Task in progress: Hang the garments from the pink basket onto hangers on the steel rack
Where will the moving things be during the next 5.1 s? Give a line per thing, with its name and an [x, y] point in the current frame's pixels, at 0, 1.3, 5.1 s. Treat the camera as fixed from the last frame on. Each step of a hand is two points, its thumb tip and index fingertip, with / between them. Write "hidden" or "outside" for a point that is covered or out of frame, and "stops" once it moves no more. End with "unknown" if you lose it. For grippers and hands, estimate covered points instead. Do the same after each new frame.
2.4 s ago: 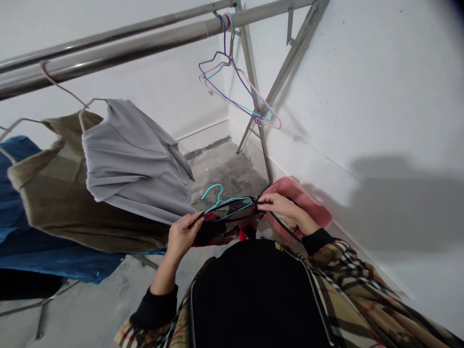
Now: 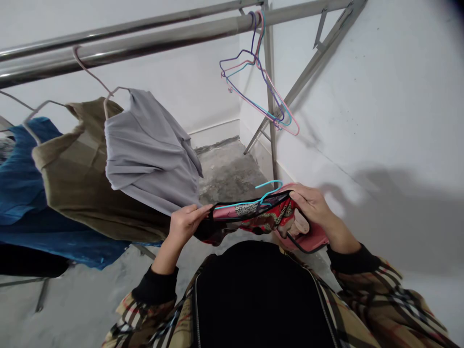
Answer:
red patterned top: [250, 218] [230, 151] [221, 148]
turquoise hanger: [257, 201] [209, 76] [197, 88]
cream lace top: [299, 224] hidden [274, 193]
right hand: [292, 195]/[278, 195] [237, 107]/[235, 115] [281, 188]/[275, 187]

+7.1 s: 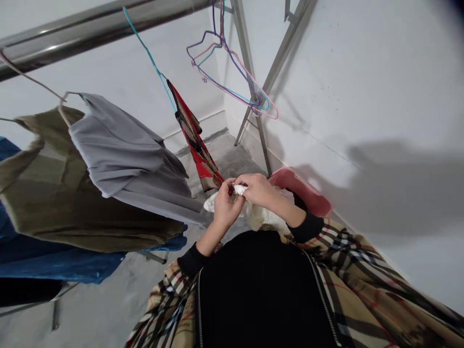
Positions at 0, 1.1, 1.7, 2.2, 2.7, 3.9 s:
cream lace top: [246, 205] [241, 212] [225, 226] [232, 223] [228, 211] [240, 212]
purple hanger: [223, 70] [223, 70] [222, 66] [216, 69] [257, 191] [264, 211]
left hand: [242, 195]/[237, 180] [211, 199]/[214, 198] [213, 210]/[214, 207] [214, 211]/[215, 212] [210, 199]/[209, 202] [221, 201]/[224, 200]

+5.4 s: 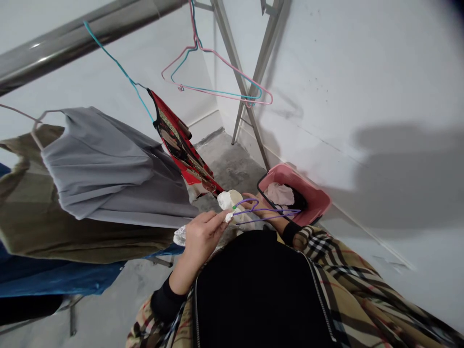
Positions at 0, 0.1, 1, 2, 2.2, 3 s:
cream lace top: [232, 211] [232, 210] [230, 215] [236, 210] [242, 212] [264, 179]
purple hanger: [257, 211] [256, 210] [235, 201] [236, 197] [239, 197] [233, 131]
left hand: [224, 220]/[229, 211] [223, 220]/[227, 211] [198, 218]/[200, 213] [211, 204]/[214, 203] [217, 203]/[219, 198] [174, 145]/[145, 128]

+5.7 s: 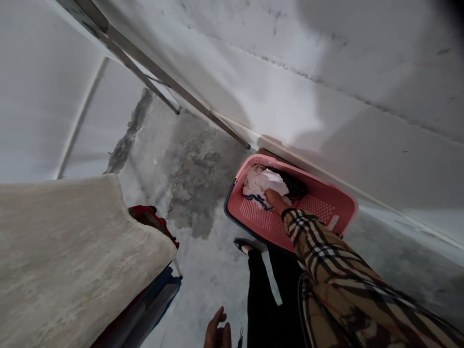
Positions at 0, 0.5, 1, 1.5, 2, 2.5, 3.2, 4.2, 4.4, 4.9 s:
white top with blue trim: [265, 185] [277, 229] outside hidden hidden hidden hidden hidden hidden hidden
right hand: [261, 196]/[263, 193] [288, 236]/[276, 238] outside unknown

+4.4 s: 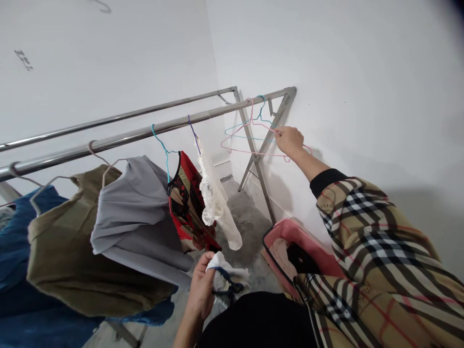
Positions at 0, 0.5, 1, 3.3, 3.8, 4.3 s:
white top with blue trim: [227, 276] [236, 278] [225, 273] [233, 259] stops
pink hanger: [260, 139] [255, 136] [269, 220] [257, 236] [237, 239] [233, 240]
left hand: [220, 259]/[215, 261] [233, 262]/[231, 258] [217, 246]/[214, 247] [218, 253]/[219, 245] [198, 259]/[200, 251] [191, 262]/[195, 254]
right hand: [279, 134]/[273, 134] [278, 139]/[272, 136] [291, 238]/[284, 228] unknown

